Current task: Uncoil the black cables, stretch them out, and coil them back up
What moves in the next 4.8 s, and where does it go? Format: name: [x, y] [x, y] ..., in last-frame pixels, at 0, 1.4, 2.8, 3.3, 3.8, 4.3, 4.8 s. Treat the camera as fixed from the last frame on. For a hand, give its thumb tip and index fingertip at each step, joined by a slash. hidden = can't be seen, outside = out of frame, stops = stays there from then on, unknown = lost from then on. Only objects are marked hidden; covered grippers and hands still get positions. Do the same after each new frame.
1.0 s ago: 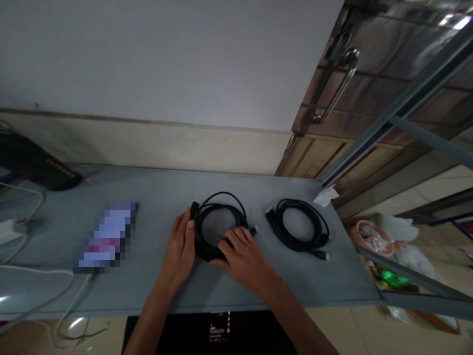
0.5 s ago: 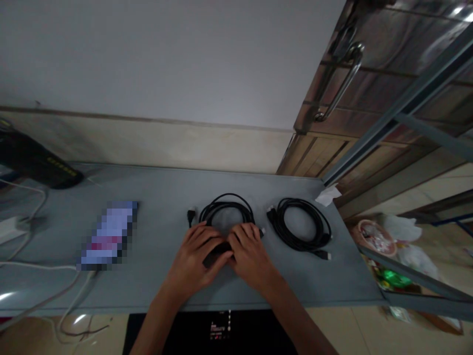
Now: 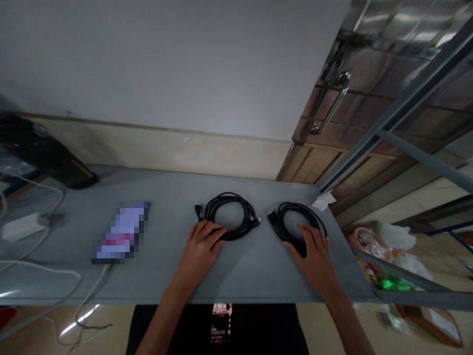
thick black cable: [298, 227] [394, 236] hidden [458, 172] [415, 213] [366, 231] [359, 232]
left hand: [222, 238]/[229, 231] [219, 239]/[219, 230] [227, 245]/[224, 230] [227, 244]/[224, 230] [298, 289]/[283, 240] [235, 226]/[246, 212] [229, 216]/[232, 200]
right hand: [285, 242]/[294, 227] [402, 243]/[374, 244] unknown

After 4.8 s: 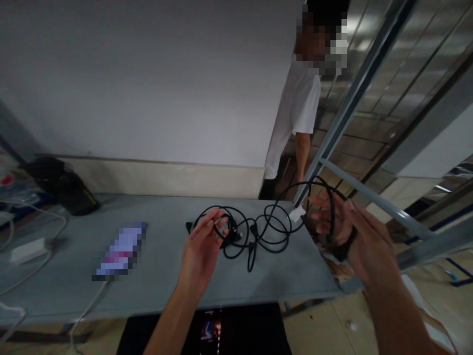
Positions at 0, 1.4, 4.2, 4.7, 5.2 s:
thick black cable: [277, 217] [289, 222] [232, 253] stops
left hand: [212, 220]/[216, 211] [278, 182]/[280, 195] [99, 301]/[118, 289] [134, 287]/[159, 291] [227, 254]/[233, 249]
right hand: [345, 202]/[328, 209] [355, 201]/[335, 203] [326, 269]/[316, 265] [307, 264]/[296, 264] [246, 277]/[236, 259]

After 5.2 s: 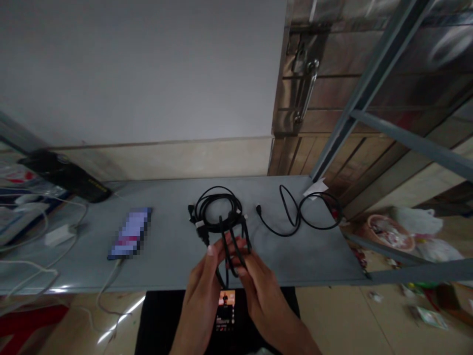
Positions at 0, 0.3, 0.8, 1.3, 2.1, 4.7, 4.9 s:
thick black cable: [228, 245] [210, 221] [209, 190] [218, 196] [217, 202] [217, 207] [217, 207]
short black cable: [299, 211] [299, 211] [299, 211] [299, 211] [299, 211] [298, 210] [284, 211]
left hand: [215, 248]/[229, 237] [191, 215]/[206, 202] [178, 186]/[194, 188] [208, 194]/[208, 190] [204, 203]/[202, 194] [191, 194]/[194, 194] [189, 195]/[192, 194]
right hand: [240, 271]/[229, 251] [214, 254]/[206, 250] [198, 228]/[197, 213] [211, 219]/[219, 217] [210, 223]/[222, 215] [306, 214]/[314, 205] [273, 217]/[277, 207]

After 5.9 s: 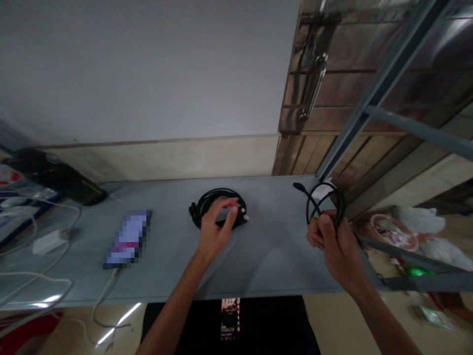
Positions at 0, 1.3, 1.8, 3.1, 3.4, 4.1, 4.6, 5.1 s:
short black cable: [325, 207] [242, 177] [261, 183] [244, 177] [243, 172] [238, 176] [211, 194] [208, 196]
left hand: [237, 209]/[239, 204] [192, 184]/[182, 222] [217, 189]/[217, 197] [158, 185]/[160, 176] [160, 193]/[159, 185] [180, 185]/[190, 180] [190, 187]/[203, 183] [191, 190]/[200, 181]
right hand: [321, 215]/[321, 235] [349, 241]/[374, 232] [404, 209]/[408, 219] [317, 165]/[304, 174] [321, 165]/[310, 173] [300, 168]/[290, 177] [216, 227]/[218, 224] [203, 225]/[206, 221]

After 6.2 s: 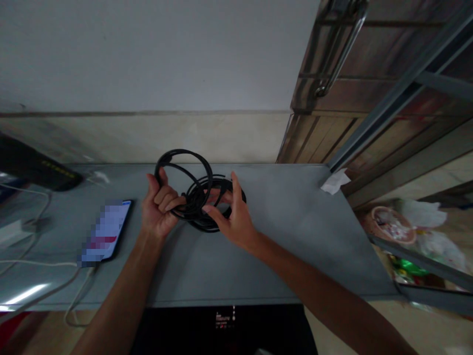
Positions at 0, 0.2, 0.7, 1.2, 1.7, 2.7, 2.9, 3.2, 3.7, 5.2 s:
short black cable: [186, 182] [192, 185] [209, 187] [212, 194] [213, 200] [216, 204] stops
left hand: [149, 176]/[160, 171] [166, 178]/[178, 175] [197, 186]/[199, 176] [201, 191]/[198, 179] [206, 195]/[199, 179] [198, 185]/[196, 180] [197, 184]/[195, 181] [200, 188]/[200, 184] [197, 184]/[198, 183] [144, 180]/[151, 178]
right hand: [203, 209]/[234, 170] [205, 214]/[231, 173] [224, 189]/[233, 169] [222, 189]/[231, 172] [228, 195]/[230, 178] [197, 237]/[202, 226] [197, 242]/[203, 228] [195, 230]/[203, 217] [228, 186]/[224, 188] [257, 170]/[246, 178]

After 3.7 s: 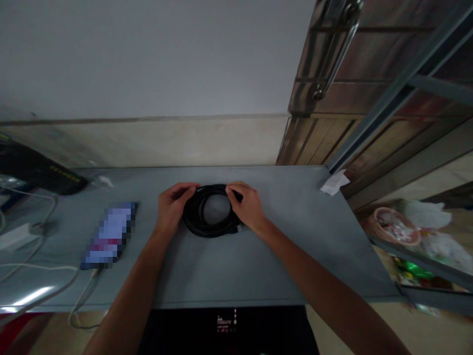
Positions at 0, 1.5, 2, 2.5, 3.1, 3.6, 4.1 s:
black cable: [213, 211] [213, 211] [213, 211] [214, 210] [268, 206] [275, 200] [275, 201]
thick black cable: [213, 209] [213, 209] [213, 209] [214, 208] [268, 204] [275, 198] [275, 199]
short black cable: [213, 208] [213, 208] [213, 208] [214, 207] [268, 203] [275, 197] [275, 198]
left hand: [196, 187]/[197, 186] [145, 183]/[152, 181] [144, 184]/[153, 181] [147, 183]/[154, 182] [159, 182]/[167, 182] [175, 183]/[183, 184] [180, 182]/[187, 183]
right hand: [227, 188]/[223, 190] [255, 172]/[245, 180] [250, 174]/[242, 183] [189, 257]/[204, 226] [254, 229]/[266, 223] [261, 220]/[277, 217] [261, 221]/[276, 219]

